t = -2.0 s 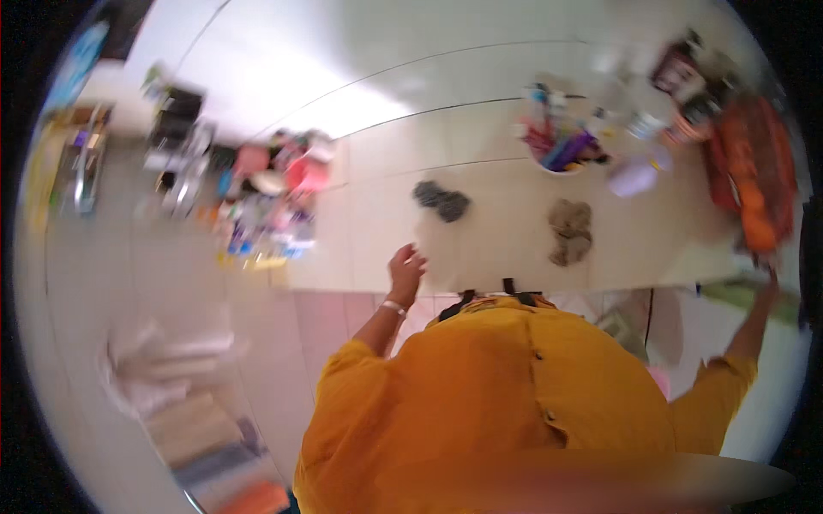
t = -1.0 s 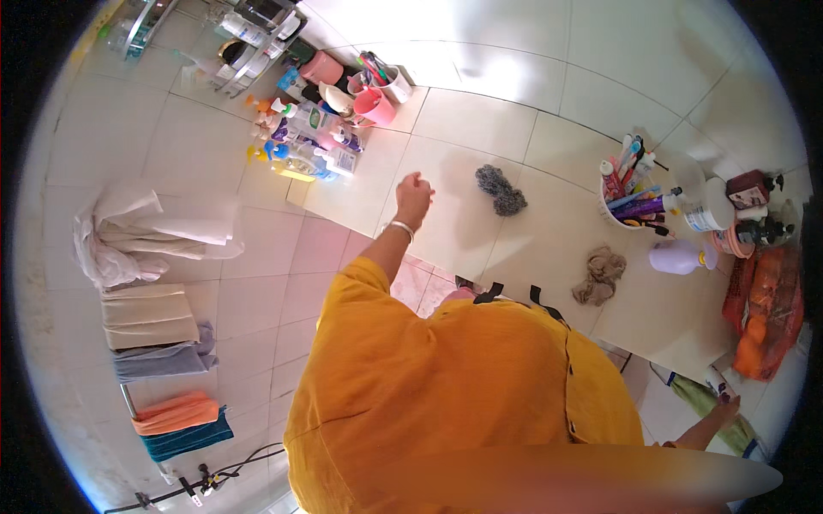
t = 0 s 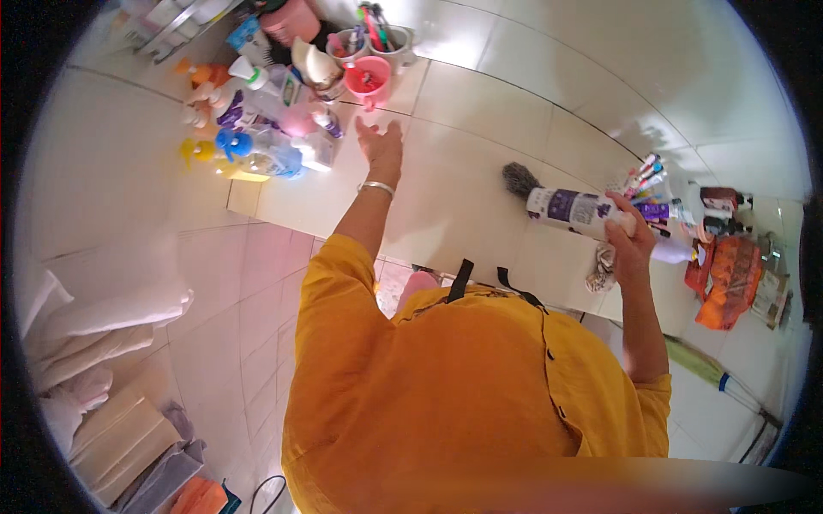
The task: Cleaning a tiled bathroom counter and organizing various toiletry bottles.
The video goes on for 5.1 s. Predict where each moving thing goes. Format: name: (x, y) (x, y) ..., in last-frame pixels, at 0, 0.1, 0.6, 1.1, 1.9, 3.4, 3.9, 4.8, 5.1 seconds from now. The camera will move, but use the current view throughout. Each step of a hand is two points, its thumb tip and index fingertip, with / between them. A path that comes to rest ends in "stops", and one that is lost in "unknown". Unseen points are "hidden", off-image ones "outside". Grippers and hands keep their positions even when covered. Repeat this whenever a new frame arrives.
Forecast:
white bottle with purple label: (576, 212) (553, 197) (497, 196) (427, 138) (316, 90) (306, 93) (306, 92) (332, 99) (332, 99)
gray steel wool scourer: (519, 180) (519, 180) (519, 180) (519, 180) (519, 180) hidden hidden (529, 182) (500, 205)
left hand: (399, 122)/(364, 116) (396, 113)/(371, 110) (385, 105)/(384, 112) (383, 156)/(368, 138) (391, 213)/(376, 188) (393, 212)/(377, 189) (388, 210)/(375, 186) (316, 168)/(308, 170) (347, 184)/(329, 177)
right hand: (611, 225)/(616, 199) (586, 209)/(590, 179) (527, 196)/(527, 167) (465, 121)/(457, 96) (318, 60)/(325, 48) (299, 77)/(315, 78) (312, 88)/(323, 48) (522, 205)/(528, 175) (497, 219)/(492, 197)

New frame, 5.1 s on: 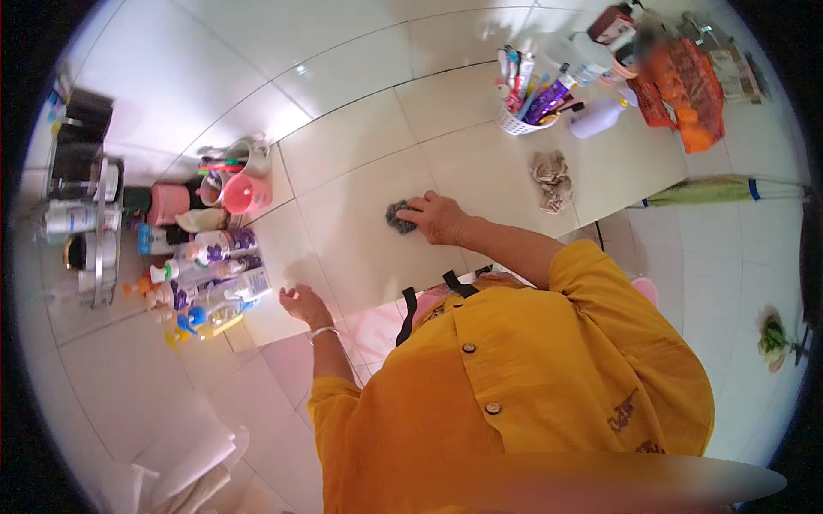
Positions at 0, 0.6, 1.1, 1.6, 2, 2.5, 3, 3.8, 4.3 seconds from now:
gray steel wool scourer: (403, 216) (468, 204) stops
lavender pump bottle: (598, 117) (598, 117) (589, 118) (610, 133) (567, 186) (437, 234) (398, 241) (432, 230) (387, 246)
beige cleaning rag: (552, 181) (552, 181) (552, 181) (552, 181) (552, 181) (552, 181) (545, 181) (442, 178) (421, 179)
left hand: (301, 281)/(287, 284) (382, 241)/(364, 227) (402, 239)/(389, 223) (406, 241)/(390, 224) (512, 213)/(493, 166) (452, 240)/(427, 199) (407, 244)/(383, 219) (446, 232)/(416, 199) (432, 232)/(389, 207)
right hand: (425, 220)/(405, 207) (513, 165)/(521, 146) (604, 101)/(605, 99) (617, 120)/(615, 111) (560, 154)/(540, 136) (468, 160)/(449, 147) (543, 167)/(544, 143) (456, 186)/(441, 150) (439, 181)/(431, 143)

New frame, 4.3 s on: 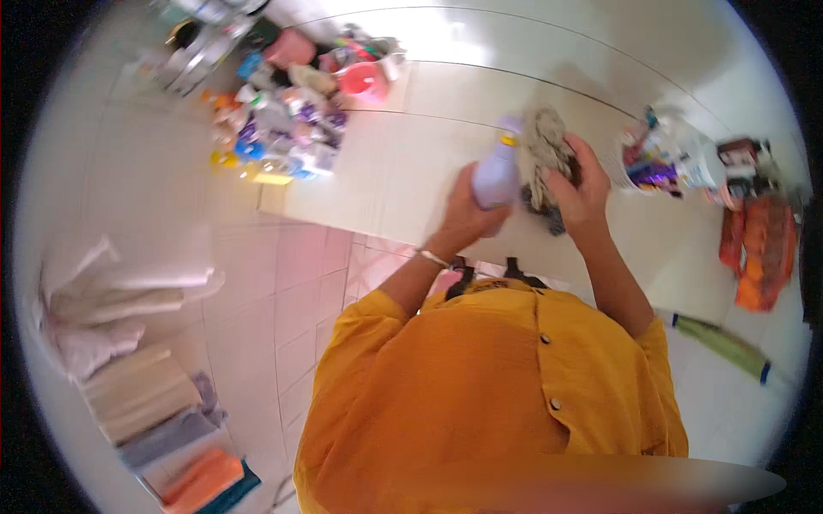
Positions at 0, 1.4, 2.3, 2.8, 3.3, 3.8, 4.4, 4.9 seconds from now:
lavender pump bottle: (496, 176) (336, 187) (254, 178) (245, 185) stops
beige cleaning rag: (543, 154) (563, 212) (543, 212) (498, 199) (316, 218) (244, 183) (265, 212) (203, 190)
left hand: (513, 207)/(491, 164) (381, 185)/(343, 178) (282, 174)/(263, 184) (370, 187)/(374, 176) (301, 213)/(309, 199) (254, 172)/(237, 185) (244, 199)/(251, 203) (230, 195)/(207, 198)
right hand: (551, 169)/(563, 137) (575, 212)/(574, 194) (561, 212)/(557, 196) (514, 202)/(510, 181) (485, 195)/(480, 181) (506, 201)/(503, 191) (512, 201)/(509, 193) (512, 206)/(509, 199)

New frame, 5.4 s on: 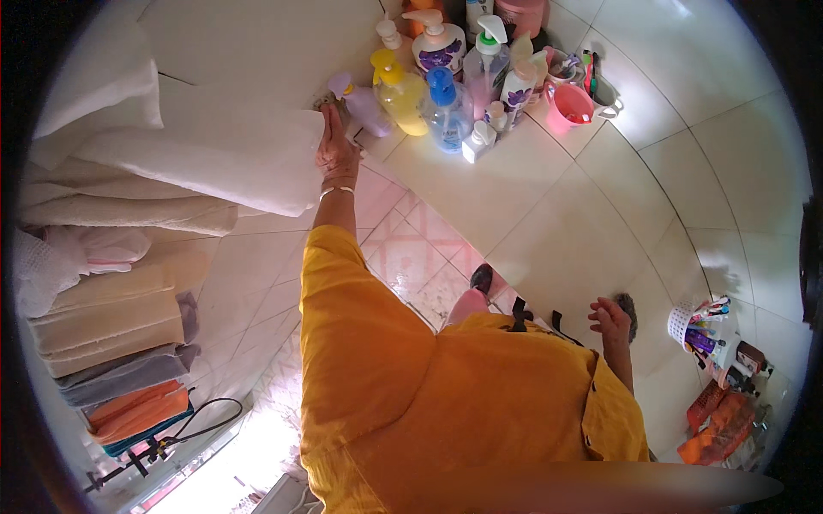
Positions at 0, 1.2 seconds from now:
beige cleaning rag: (334, 113) (574, 236)
left hand: (362, 129)/(341, 101) (571, 255)/(578, 230)
right hand: (603, 307)/(600, 298) (613, 333)/(624, 317)

